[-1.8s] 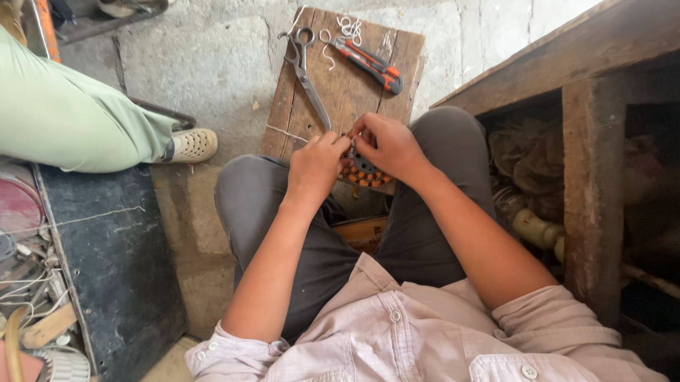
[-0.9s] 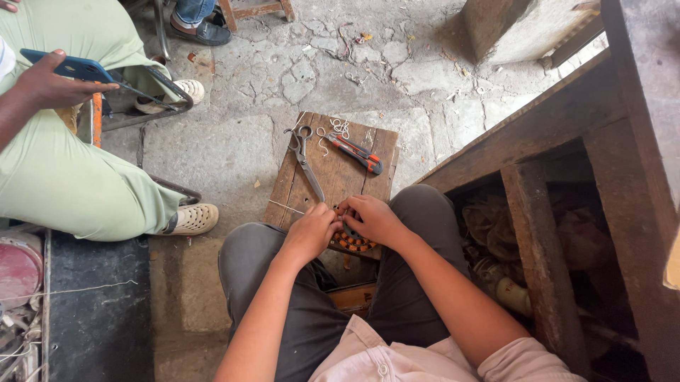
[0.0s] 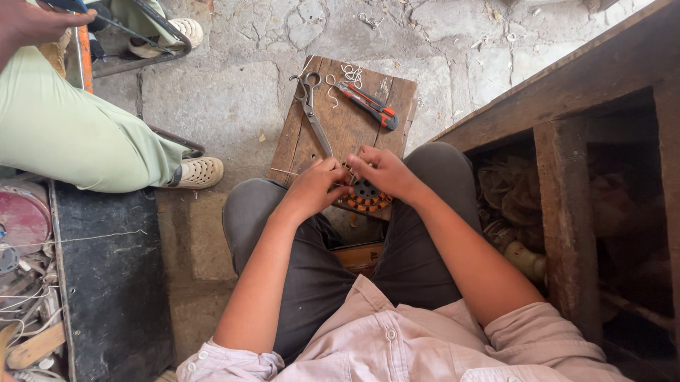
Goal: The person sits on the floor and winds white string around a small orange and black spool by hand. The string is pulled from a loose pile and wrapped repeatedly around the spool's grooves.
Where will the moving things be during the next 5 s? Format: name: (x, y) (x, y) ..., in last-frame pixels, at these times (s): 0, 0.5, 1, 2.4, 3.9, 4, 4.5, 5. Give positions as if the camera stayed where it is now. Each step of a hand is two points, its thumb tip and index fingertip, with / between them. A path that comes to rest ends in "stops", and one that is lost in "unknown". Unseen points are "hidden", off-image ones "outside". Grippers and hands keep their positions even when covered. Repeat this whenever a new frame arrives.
white string: (287, 172) (289, 129) (298, 123) (285, 164) (349, 159) (347, 161) (313, 160) (300, 136)
left hand: (349, 193)/(346, 182) (192, 131)/(205, 120) (138, 155)/(131, 143) (204, 132)/(159, 147) (337, 166)/(342, 157) (338, 169)/(340, 174) (281, 126)/(272, 107) (208, 120)/(217, 119)
right hand: (349, 159)/(361, 177) (384, 136)/(388, 165) (471, 104)/(455, 131) (385, 140)/(374, 152) (361, 161)/(358, 171) (360, 163)/(358, 173) (370, 152)/(368, 163) (373, 147)/(370, 162)

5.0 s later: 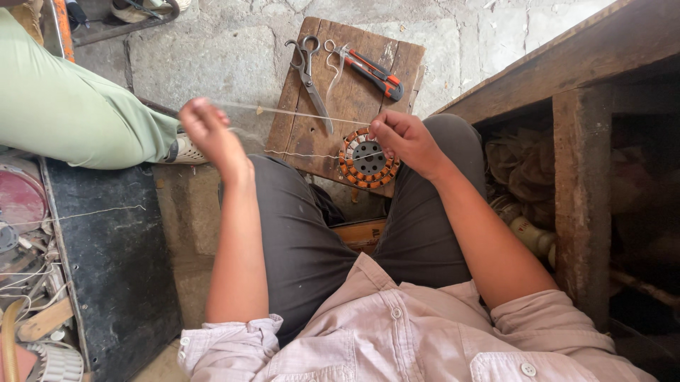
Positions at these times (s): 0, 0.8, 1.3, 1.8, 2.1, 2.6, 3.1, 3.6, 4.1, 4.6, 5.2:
white string: (297, 114) (285, 114) (312, 111) (353, 141) (253, 119) (336, 157) (333, 158) (333, 158) (274, 152) stops
left hand: (198, 97)/(208, 96) (191, 98)/(201, 97) (257, 92)/(267, 97) (343, 145)/(345, 151) (227, 98)/(202, 91) (334, 154)/(334, 144) (330, 152)/(329, 142) (330, 154)/(330, 143) (345, 165)/(343, 160) (343, 164)/(339, 148) (339, 152)/(331, 148)
right hand: (376, 125)/(373, 141) (377, 121)/(371, 134) (371, 128)/(366, 139) (366, 133)/(365, 145) (371, 122)/(369, 120) (355, 162)/(356, 157) (353, 162)/(355, 156) (351, 163)/(352, 157) (358, 162)/(359, 156) (350, 160)/(353, 156) (351, 165)/(349, 154)

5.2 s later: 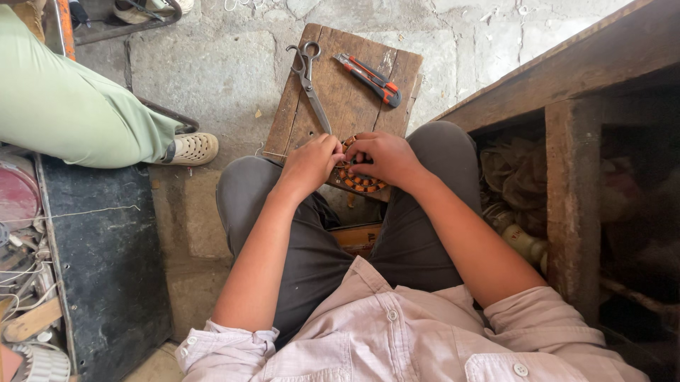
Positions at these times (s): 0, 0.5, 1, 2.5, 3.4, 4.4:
white string: (275, 155) (279, 156) (334, 148) (324, 160) (343, 122) (293, 114)
left hand: (343, 155)/(335, 151) (346, 169)/(343, 155) (324, 121)/(327, 129) (311, 108)/(311, 83) (318, 114)/(328, 115) (185, 95)/(207, 101)
right hand: (354, 168)/(352, 158) (349, 160)/(351, 154) (349, 160)/(353, 160) (367, 122)/(364, 138) (379, 111)/(371, 133) (414, 93)/(385, 135)

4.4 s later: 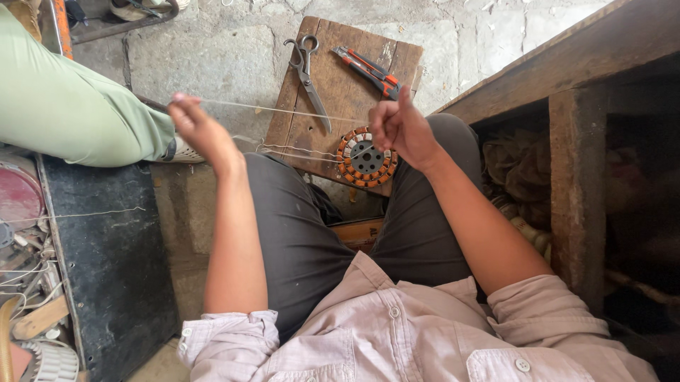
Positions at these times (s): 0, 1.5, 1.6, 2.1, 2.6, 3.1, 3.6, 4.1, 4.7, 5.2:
white string: (287, 111) (287, 116) (298, 127) (286, 112) (339, 115) (312, 155) (326, 159) (345, 155) (341, 148) (316, 140)
left hand: (177, 95)/(200, 101) (183, 100)/(196, 95) (207, 96)/(186, 90) (187, 89)/(209, 93) (313, 106)/(321, 111) (303, 108)/(302, 98) (328, 142)/(328, 135) (344, 155)/(341, 150) (346, 154)/(341, 147) (262, 88)/(277, 124)
right hand: (408, 87)/(381, 130) (379, 106)/(382, 135) (374, 111)/(377, 136) (375, 106)/(372, 131) (373, 108)/(364, 122) (354, 158)/(357, 154) (352, 147)/(352, 142) (357, 156)/(359, 150) (347, 144)/(349, 144) (399, 107)/(372, 149)

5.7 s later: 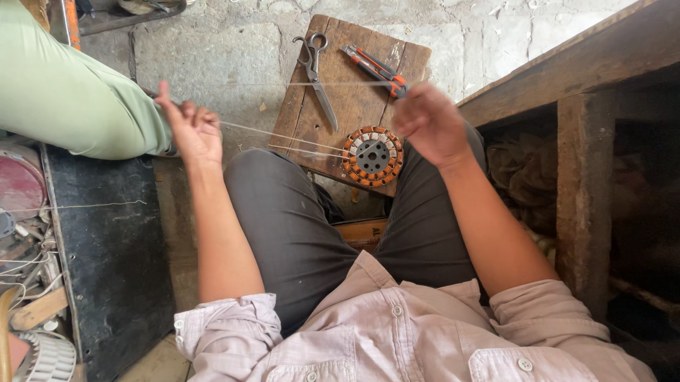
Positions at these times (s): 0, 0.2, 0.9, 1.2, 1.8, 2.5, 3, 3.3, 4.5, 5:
white string: (282, 136) (271, 136) (348, 149) (313, 85) (313, 94) (323, 95) (345, 154) (289, 108) (311, 99) (317, 95)
left hand: (154, 101)/(159, 79) (150, 112)/(152, 100) (357, 132)/(348, 127) (190, 75)/(187, 88) (240, 72)/(246, 75) (257, 84)/(269, 98) (345, 135)/(352, 138) (176, 92)/(182, 86) (260, 84)/(263, 92) (324, 130)/(320, 127)
right hand: (433, 90)/(418, 91) (497, 56)/(485, 33) (367, 121)/(360, 151) (455, 65)/(437, 102) (384, 103)/(380, 122) (387, 100)/(384, 120) (371, 115)/(370, 134) (387, 100)/(388, 121) (365, 118)/(362, 98) (352, 158)/(357, 150)

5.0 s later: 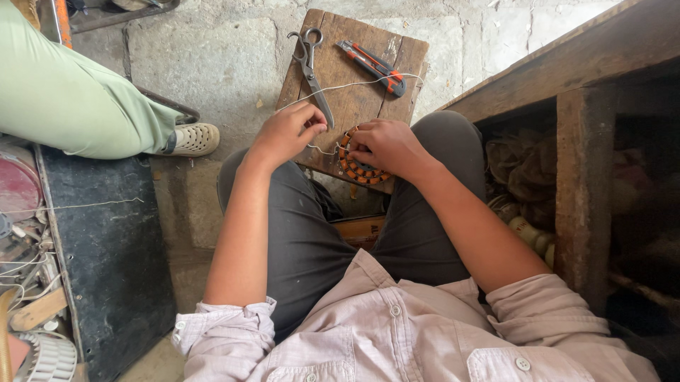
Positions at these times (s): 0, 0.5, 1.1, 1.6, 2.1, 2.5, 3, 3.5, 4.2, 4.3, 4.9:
white string: (317, 92) (321, 92) (326, 90) (326, 91) (326, 87) (339, 120) (282, 130) (307, 112) (312, 124) (341, 125) (302, 110)
left hand: (323, 128)/(319, 124) (340, 146)/(336, 136) (336, 127)/(331, 124) (351, 159)/(348, 149) (344, 141)/(339, 141) (283, 100)/(305, 132) (215, 97)/(224, 100) (359, 139)/(340, 141) (284, 95)/(273, 78) (343, 130)/(341, 121) (240, 85)/(223, 80)
right hand: (352, 155)/(357, 148) (359, 129)/(363, 125) (355, 153)/(357, 143) (363, 142)/(364, 139) (351, 151)/(356, 149) (393, 97)/(380, 130) (409, 89)/(410, 57) (354, 142)/(348, 136) (372, 113)/(365, 130) (356, 129)/(354, 143) (401, 95)/(393, 115)

